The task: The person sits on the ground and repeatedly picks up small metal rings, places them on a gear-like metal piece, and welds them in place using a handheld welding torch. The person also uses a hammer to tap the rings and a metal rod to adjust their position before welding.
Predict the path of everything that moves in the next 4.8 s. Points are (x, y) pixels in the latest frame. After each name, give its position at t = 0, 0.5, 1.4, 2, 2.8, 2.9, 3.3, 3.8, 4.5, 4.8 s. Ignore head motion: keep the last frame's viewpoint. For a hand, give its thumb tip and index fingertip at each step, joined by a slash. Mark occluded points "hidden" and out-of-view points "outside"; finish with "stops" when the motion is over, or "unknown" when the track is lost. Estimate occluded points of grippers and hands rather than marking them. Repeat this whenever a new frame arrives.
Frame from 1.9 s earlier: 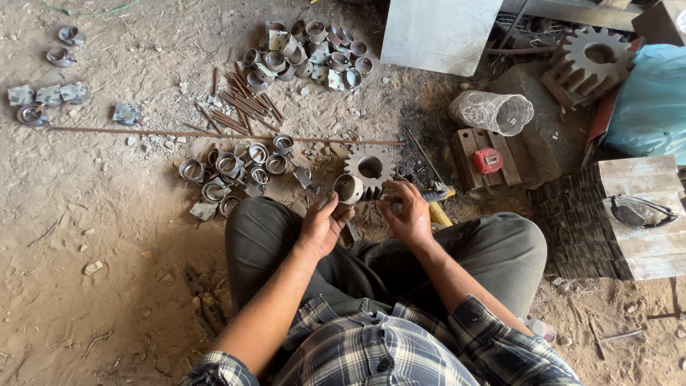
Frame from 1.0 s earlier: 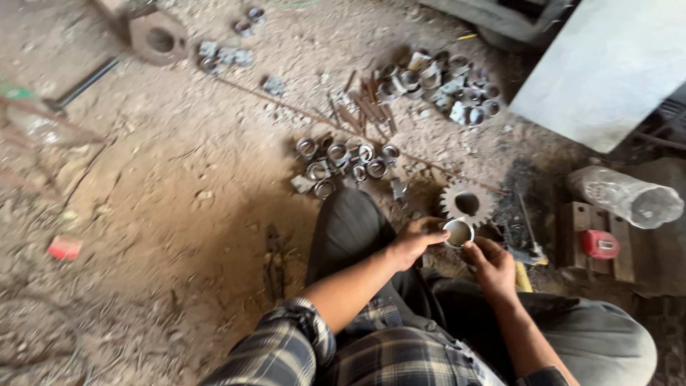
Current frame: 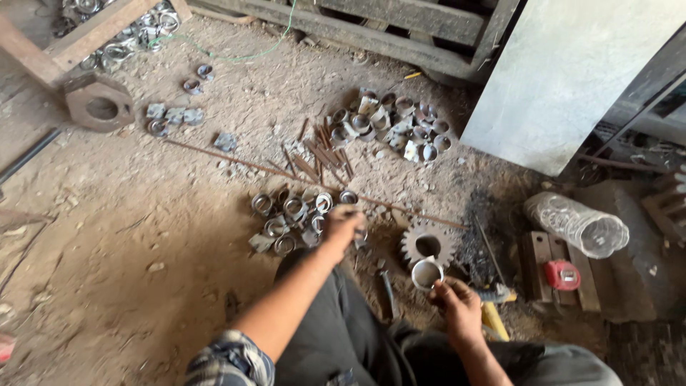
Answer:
metal ring bracket: (427, 274) (412, 295) (413, 300) (427, 252) (431, 272) (432, 270) (421, 265) (399, 242) (389, 234) (388, 236)
short rusty metal rod: hidden hidden hidden (374, 193) (409, 248) (411, 250) (435, 257) (458, 258) (420, 268) (422, 269)
left hand: (363, 215)/(361, 210) (327, 161)/(315, 165) (314, 164)/(301, 168) (374, 196)/(376, 198) (418, 267)/(417, 262) (418, 268)/(418, 264) (410, 269)/(403, 261) (382, 245)/(385, 232) (374, 240)/(374, 226) (376, 242)/(372, 227)
right hand: (438, 284)/(435, 281) (423, 298)/(423, 294) (425, 294)/(422, 295) (441, 266)/(434, 267) (425, 291)/(438, 276) (424, 290)/(431, 280) (447, 281)/(446, 279) (451, 290)/(447, 288) (432, 298)/(434, 293) (439, 295)/(443, 288)

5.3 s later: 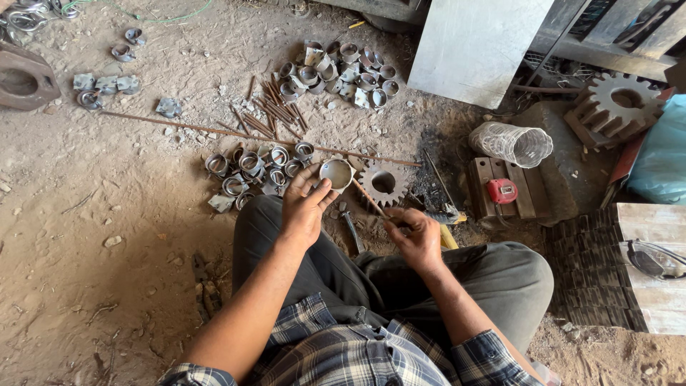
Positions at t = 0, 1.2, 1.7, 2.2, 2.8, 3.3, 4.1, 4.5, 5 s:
metal ring bracket: (337, 175) (353, 190) (348, 192) (338, 199) (341, 217) (347, 223) (349, 209) (352, 208) (359, 211)
short rusty metal rod: (371, 200) (366, 201) (366, 209) (352, 216) (351, 235) (357, 242) (360, 228) (362, 225) (361, 234)
left hand: (327, 182)/(320, 168) (345, 194)/(342, 175) (337, 196)/(336, 179) (326, 199)/(329, 188) (328, 212)/(333, 206) (333, 218)/(338, 213) (337, 205)/(340, 198) (341, 202)/(344, 197) (348, 206)/(351, 199)
right hand: (385, 224)/(386, 212) (385, 220)/(379, 218) (384, 224)/(378, 223) (443, 189)/(443, 184) (505, 153)/(502, 149) (494, 148)/(488, 141) (514, 153)/(507, 146) (506, 156)/(497, 148) (527, 157)/(530, 146)

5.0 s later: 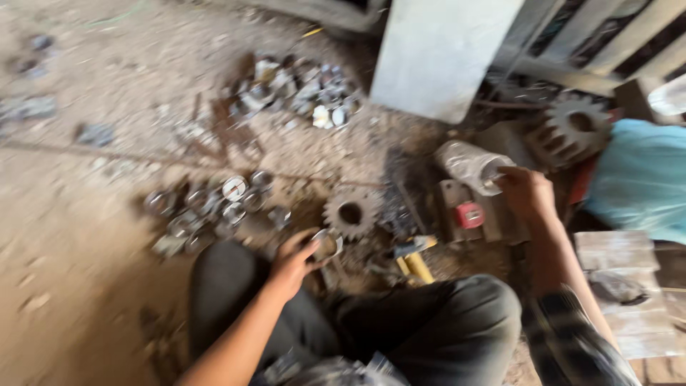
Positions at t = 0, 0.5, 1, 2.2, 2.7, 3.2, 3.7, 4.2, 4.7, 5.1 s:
metal ring bracket: (326, 246) (325, 255) (325, 262) (320, 252) (319, 253) (320, 254) (320, 253) (323, 256) (327, 261) (320, 255)
short rusty metal rod: (330, 271) (335, 276) (337, 287) (333, 267) (332, 267) (333, 265) (333, 264) (336, 266) (336, 274) (332, 266)
small thin steel ring: hidden (340, 251) (317, 264) (320, 253) (319, 254) (320, 255) (320, 254) (323, 257) (325, 263) (320, 256)
left hand: (314, 241)/(317, 231) (316, 250)/(319, 237) (319, 257)/(323, 241) (308, 250)/(312, 232) (308, 251)/(312, 233) (310, 252)/(312, 234) (310, 252)/(312, 235) (314, 255)/(315, 237) (317, 259)/(320, 237) (311, 255)/(314, 236)
right hand: (494, 182)/(496, 170) (355, 249)/(353, 239) (330, 268)/(324, 258) (344, 271)/(338, 279) (344, 270)/(338, 277) (343, 271)/(337, 273) (345, 268)/(339, 273) (344, 270)/(339, 268) (338, 273)/(332, 280) (340, 270)/(336, 272)

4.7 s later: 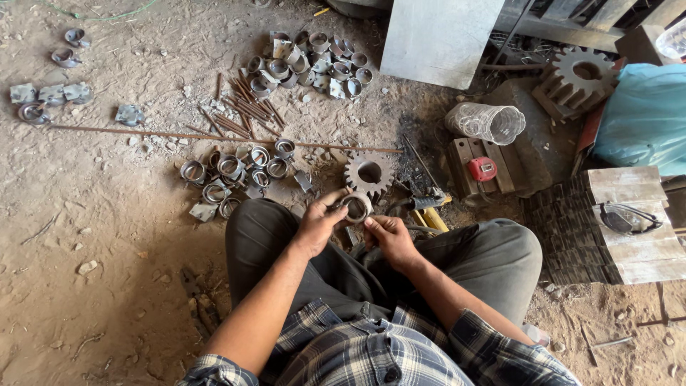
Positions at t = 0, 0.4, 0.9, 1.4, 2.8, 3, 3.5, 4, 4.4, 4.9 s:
metal ring bracket: (356, 207) (350, 201) (347, 197) (349, 200) (346, 179) (346, 179) (353, 178) (353, 178) (353, 178) (347, 181)
short rusty metal rod: (366, 218) (360, 213) (361, 209) (350, 198) (345, 179) (348, 180) (355, 179) (355, 179) (355, 179) (349, 182)
small thin steel ring: (355, 208) (350, 202) (347, 198) (349, 201) (346, 181) (346, 179) (353, 178) (353, 178) (353, 178) (347, 181)
yellow welding electrode holder: (430, 202) (430, 202) (430, 202) (430, 202) (422, 204) (424, 205) (435, 202) (453, 207) (454, 205) (451, 218)
left hand: (346, 208)/(348, 190) (341, 205)/(342, 189) (338, 202)/(339, 187) (341, 205)/(342, 190) (341, 183)/(331, 179) (342, 183)/(332, 180) (331, 176)/(326, 171) (342, 168)/(340, 164) (341, 167)/(337, 163) (345, 193)/(345, 178)
right hand: (366, 221)/(360, 229) (368, 219)/(363, 222) (368, 217)/(362, 220) (366, 218)/(365, 215) (438, 190)/(441, 205) (436, 190)/(440, 204) (444, 192)/(438, 195) (456, 205)/(449, 209) (455, 207)/(449, 210) (430, 227)/(437, 225)

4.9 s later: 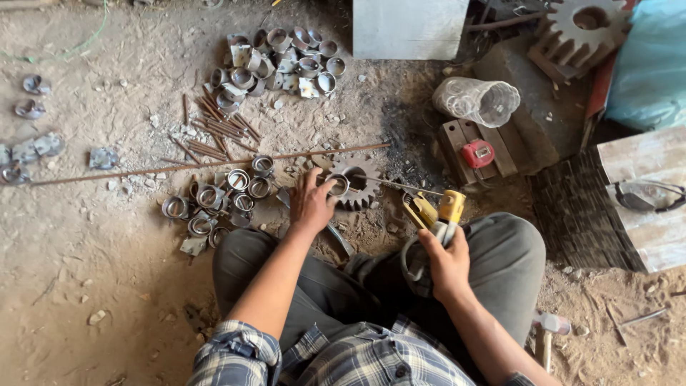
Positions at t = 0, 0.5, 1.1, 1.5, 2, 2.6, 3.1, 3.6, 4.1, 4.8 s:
left hand: (335, 200)/(332, 183) (327, 198)/(330, 184) (327, 198)/(330, 185) (328, 198)/(330, 185) (326, 198)/(329, 185) (329, 192)/(329, 188) (330, 201)/(329, 188) (324, 210)/(325, 195) stops
right hand: (424, 232)/(433, 225) (414, 238)/(428, 227) (413, 240)/(425, 232) (413, 238)/(430, 226) (411, 237)/(425, 226) (412, 239)/(424, 233) (410, 238)/(429, 221) (407, 238)/(423, 230) (412, 242)/(423, 230) (424, 232)/(436, 224)

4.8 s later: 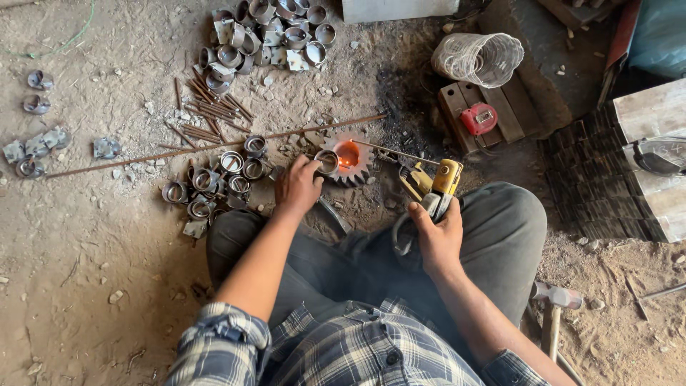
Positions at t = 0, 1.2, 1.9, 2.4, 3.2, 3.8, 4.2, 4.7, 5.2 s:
short rusty metal rod: (327, 163) (331, 159) (318, 152) (334, 163) hidden hidden hidden (338, 159) (338, 159)
yellow welding electrode holder: (439, 193) (440, 193) (441, 193) (435, 194) (419, 192) (420, 191) (422, 190) (429, 188) (431, 188)
left hand: (320, 180)/(319, 168) (314, 175)/(313, 178) (319, 167)/(320, 167) (325, 171)/(322, 176) (326, 183)/(325, 166) (327, 189)/(326, 167) (327, 187)/(324, 181) stops
right hand: (414, 204)/(429, 195) (415, 204)/(428, 195) (415, 204)/(428, 193) (409, 206)/(425, 198) (399, 207)/(411, 198) (398, 205)/(413, 197) (399, 205)/(413, 202) (405, 201)/(423, 192) (407, 203)/(426, 189)

